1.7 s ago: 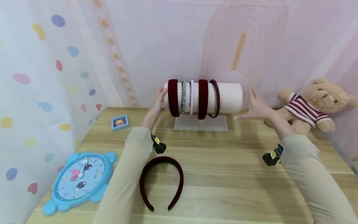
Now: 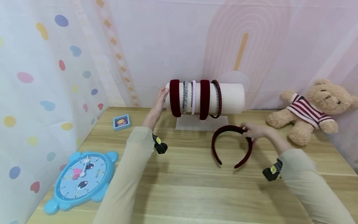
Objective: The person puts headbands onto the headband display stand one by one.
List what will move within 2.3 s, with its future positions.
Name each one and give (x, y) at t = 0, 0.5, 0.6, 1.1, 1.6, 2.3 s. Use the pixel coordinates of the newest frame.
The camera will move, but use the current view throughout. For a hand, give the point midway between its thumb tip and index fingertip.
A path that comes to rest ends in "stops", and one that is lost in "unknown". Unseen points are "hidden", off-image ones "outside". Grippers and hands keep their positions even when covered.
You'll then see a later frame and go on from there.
dark red velvet headband: (232, 128) (255, 101) (260, 95) (253, 94) (244, 92) (235, 94)

